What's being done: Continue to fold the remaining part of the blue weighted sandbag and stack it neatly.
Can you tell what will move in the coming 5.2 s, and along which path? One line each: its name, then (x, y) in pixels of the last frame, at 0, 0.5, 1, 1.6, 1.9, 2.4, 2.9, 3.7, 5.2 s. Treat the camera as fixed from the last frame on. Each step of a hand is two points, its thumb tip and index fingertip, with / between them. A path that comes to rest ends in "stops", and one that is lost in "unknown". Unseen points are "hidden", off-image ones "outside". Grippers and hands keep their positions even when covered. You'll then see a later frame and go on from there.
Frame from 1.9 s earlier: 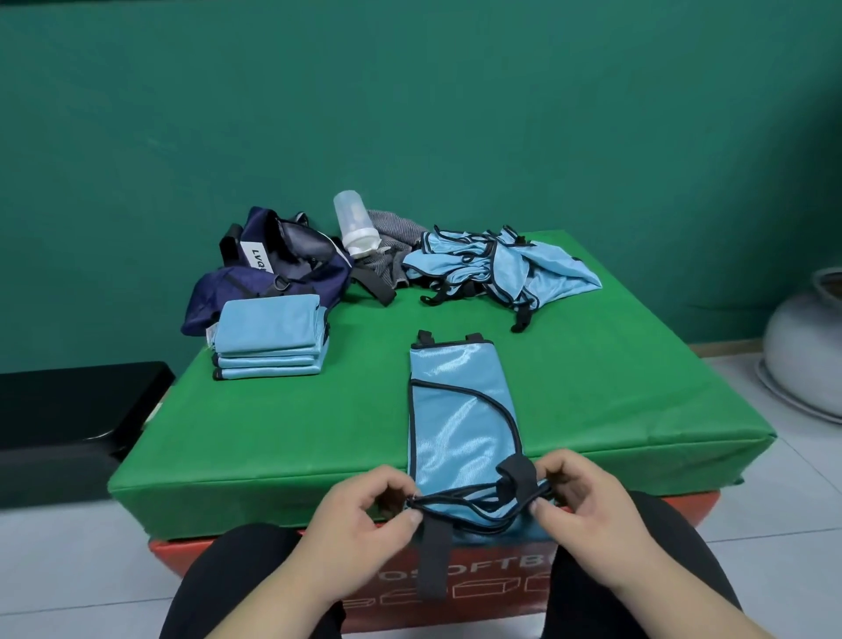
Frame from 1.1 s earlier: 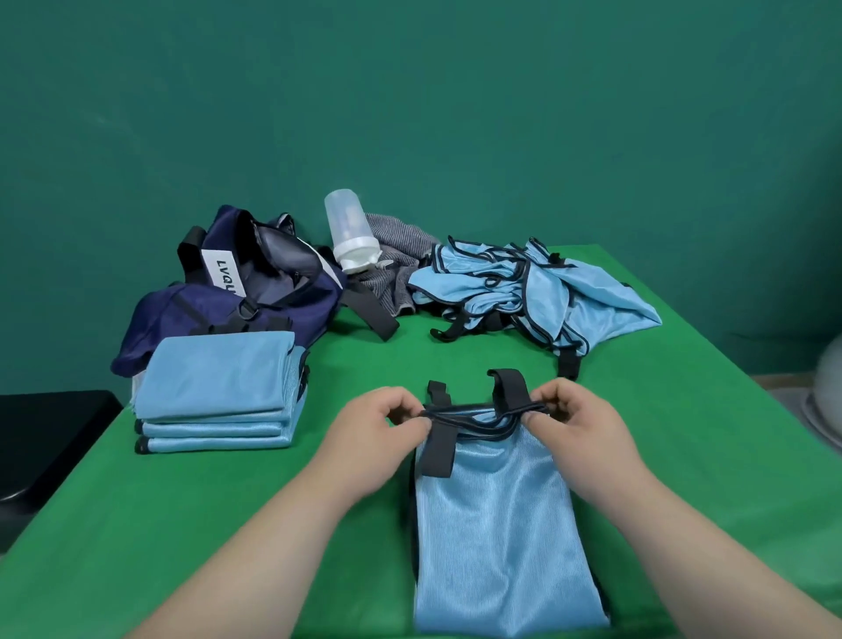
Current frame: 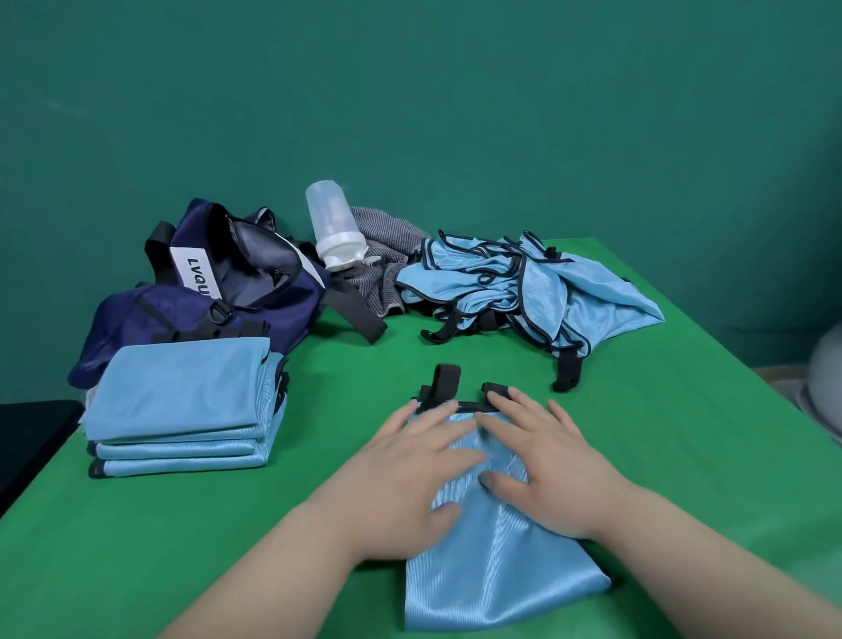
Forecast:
light blue vest with black trim: (489, 514) (488, 513) (492, 516) (482, 510) (486, 515) (490, 515) (490, 515) (478, 494) (467, 549)
left hand: (462, 501)/(492, 447) (467, 502)/(461, 400) (466, 487)/(466, 405) (474, 497)/(465, 415) (468, 492)/(466, 421) outside/(482, 581) outside/(466, 576) (425, 564)/(435, 545) (407, 594)/(391, 562)
right hand: (482, 474)/(473, 408) (474, 464)/(476, 386) (493, 443)/(490, 384) (494, 497)/(494, 430) (491, 504)/(489, 434) (571, 561)/(537, 517) outside/(548, 591) (543, 559)/(549, 543) (540, 541)/(549, 548)

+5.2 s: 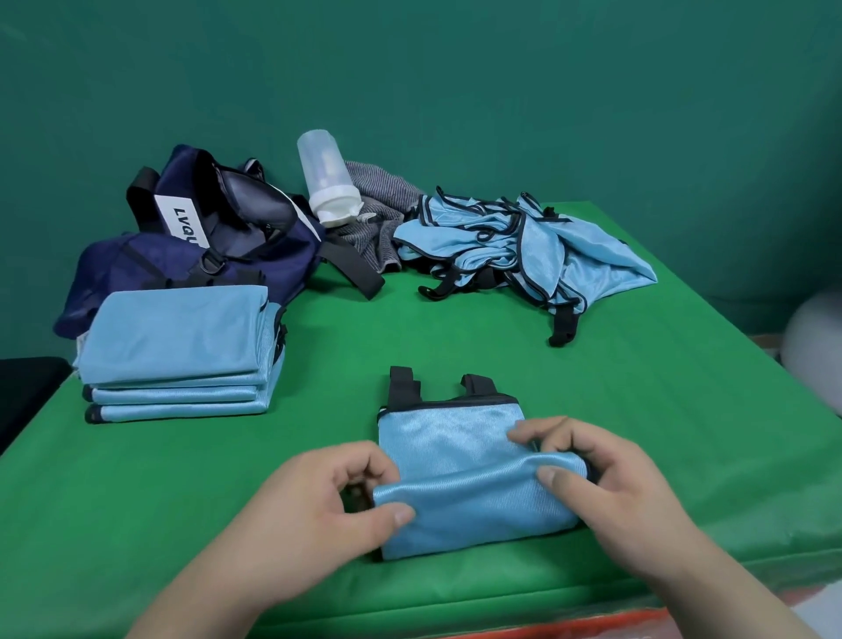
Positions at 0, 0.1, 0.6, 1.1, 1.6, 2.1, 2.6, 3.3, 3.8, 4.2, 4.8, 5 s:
light blue vest with black trim: (471, 481) (467, 476) (455, 442) (455, 444) (459, 471) (454, 468) (466, 493) (475, 506) (478, 489) (477, 499) (338, 582) (245, 563)
left hand: (415, 518)/(399, 492) (406, 485)/(397, 459) (401, 396)/(387, 368) (459, 459)/(451, 404) (433, 486)/(445, 419) (422, 466)/(413, 384) (410, 452)/(426, 408) (419, 469)/(430, 443) (404, 447)/(403, 426) (398, 462)/(403, 437) (227, 553)/(234, 521) (134, 532)/(135, 510)
right hand: (540, 474)/(549, 478) (524, 450)/(536, 457) (498, 397)/(504, 390) (458, 441)/(460, 390) (470, 478)/(467, 404) (482, 464)/(487, 387) (509, 450)/(486, 417) (520, 458)/(503, 437) (528, 438)/(553, 421) (539, 444)/(552, 423) (423, 526)/(438, 490) (336, 496)/(351, 467)

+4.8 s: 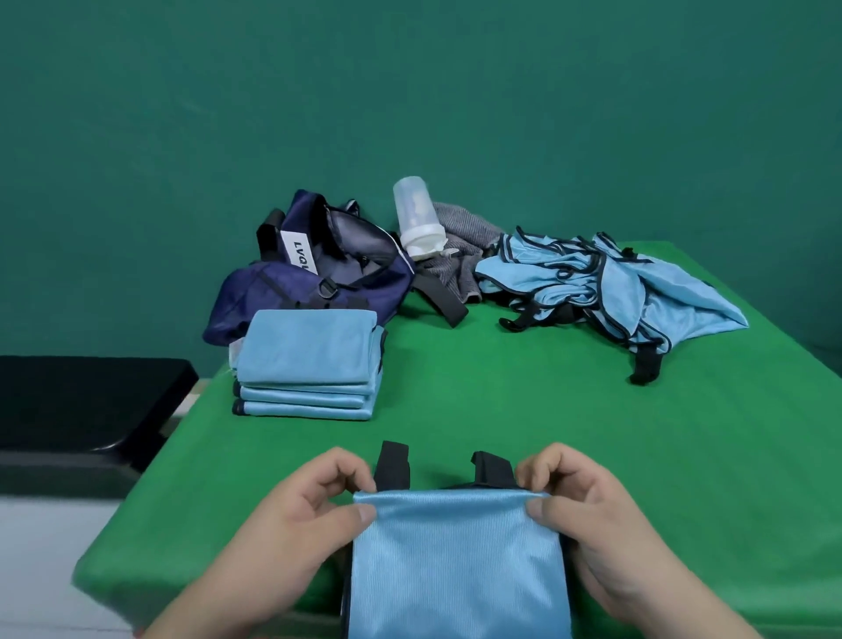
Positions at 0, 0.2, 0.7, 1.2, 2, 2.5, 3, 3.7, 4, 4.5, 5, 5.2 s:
light blue vest with black trim: (457, 564) (387, 537) (307, 331) (303, 336) (315, 347) (318, 335) stops
left hand: (374, 523)/(371, 501) (305, 497)/(300, 482) (242, 300)/(239, 293) (268, 307)/(275, 299) (285, 338)/(301, 324) (271, 336)/(285, 305) (373, 419)/(392, 392) (563, 388)/(577, 372) (561, 372)/(573, 358) (563, 373)/(575, 365) (574, 383)/(586, 380) (574, 386)/(587, 382)
right hand: (526, 529)/(537, 501) (450, 493)/(464, 469) (353, 293)/(354, 284) (320, 316)/(321, 313) (322, 340)/(326, 324) (362, 310)/(349, 278) (438, 386)/(432, 353) (639, 367)/(632, 337) (642, 347)/(637, 318) (624, 333)/(629, 304) (649, 358)/(652, 346) (656, 370)/(658, 362)

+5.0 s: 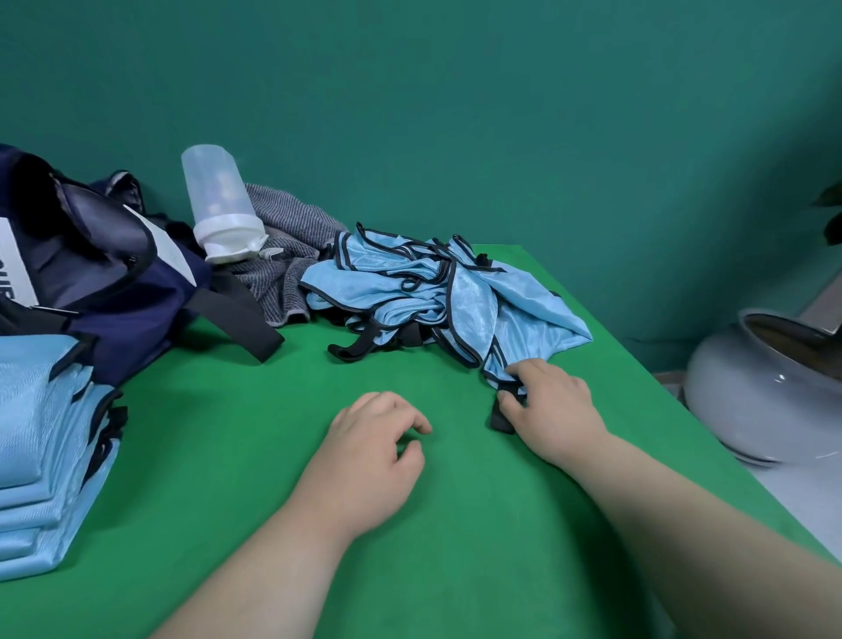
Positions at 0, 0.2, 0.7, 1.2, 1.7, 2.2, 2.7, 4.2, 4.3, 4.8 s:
light blue vest with black trim: (533, 320) (538, 330) (561, 375) (560, 447) (548, 495) (509, 471) (494, 500) outside outside outside
left hand: (416, 438)/(432, 429) (417, 441)/(433, 432) (449, 507)/(450, 485) outside/(421, 632) outside (402, 637)/(404, 624) outside/(415, 637) outside (268, 630)/outside outside
right hand: (503, 387)/(506, 369) (511, 401)/(512, 389) (537, 495)/(535, 473) outside outside (542, 500)/(553, 438) (477, 629)/(467, 547) outside outside outside

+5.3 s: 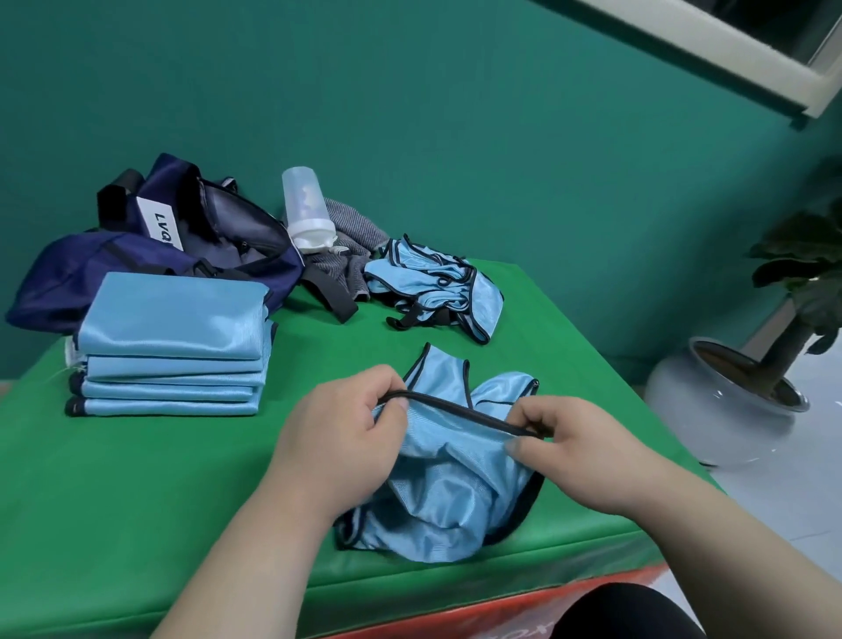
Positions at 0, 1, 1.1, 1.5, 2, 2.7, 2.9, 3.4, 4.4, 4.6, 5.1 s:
light blue vest with black trim: (443, 468) (659, 567) (678, 593) outside hidden outside outside outside (624, 504) (561, 405) outside
left hand: (401, 399)/(399, 410) (610, 374)/(649, 399) (595, 347)/(681, 374) (681, 306)/(744, 359) unknown
right hand: (509, 447)/(514, 450) (667, 408)/(695, 411) (702, 438)/(726, 441) outside unknown

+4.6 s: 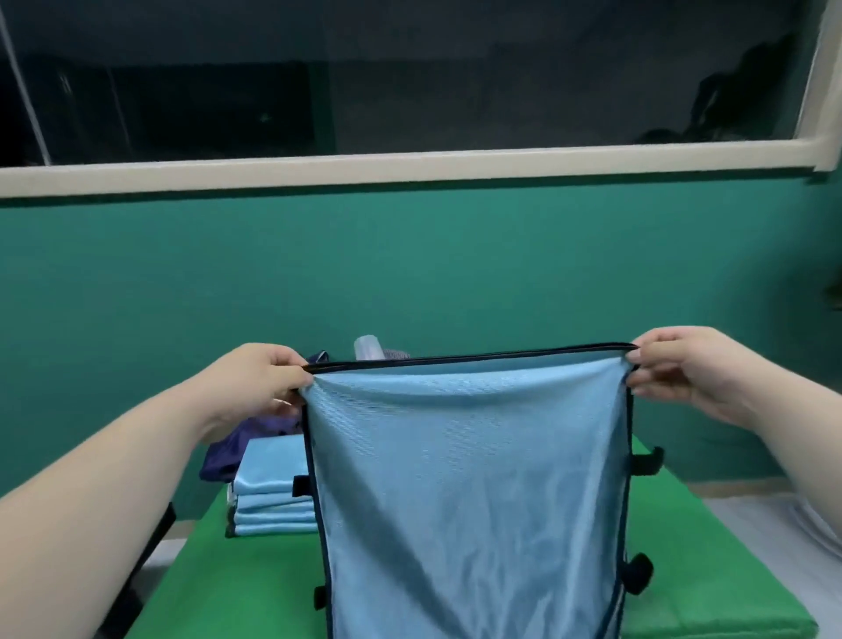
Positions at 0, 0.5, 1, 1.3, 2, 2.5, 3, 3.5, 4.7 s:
light blue vest with black trim: (468, 501) (454, 266) (479, 341) (503, 531) (507, 618) (498, 562) (501, 547) stops
left hand: (305, 384)/(308, 388) (286, 133)/(295, 123) (313, 296)/(319, 295) (312, 503)/(312, 510) (339, 556)/(342, 564) (376, 457)/(379, 463) (398, 455)/(396, 445) (414, 575)/(417, 567) (430, 543)/(435, 514)
right hand: (628, 365)/(629, 355) (601, 123)/(601, 117) (692, 261)/(699, 252) (719, 468)/(720, 463) (683, 525)/(689, 525) (599, 462)/(608, 476) (566, 465)/(575, 461) (465, 526)/(466, 501) (500, 505)/(487, 488)

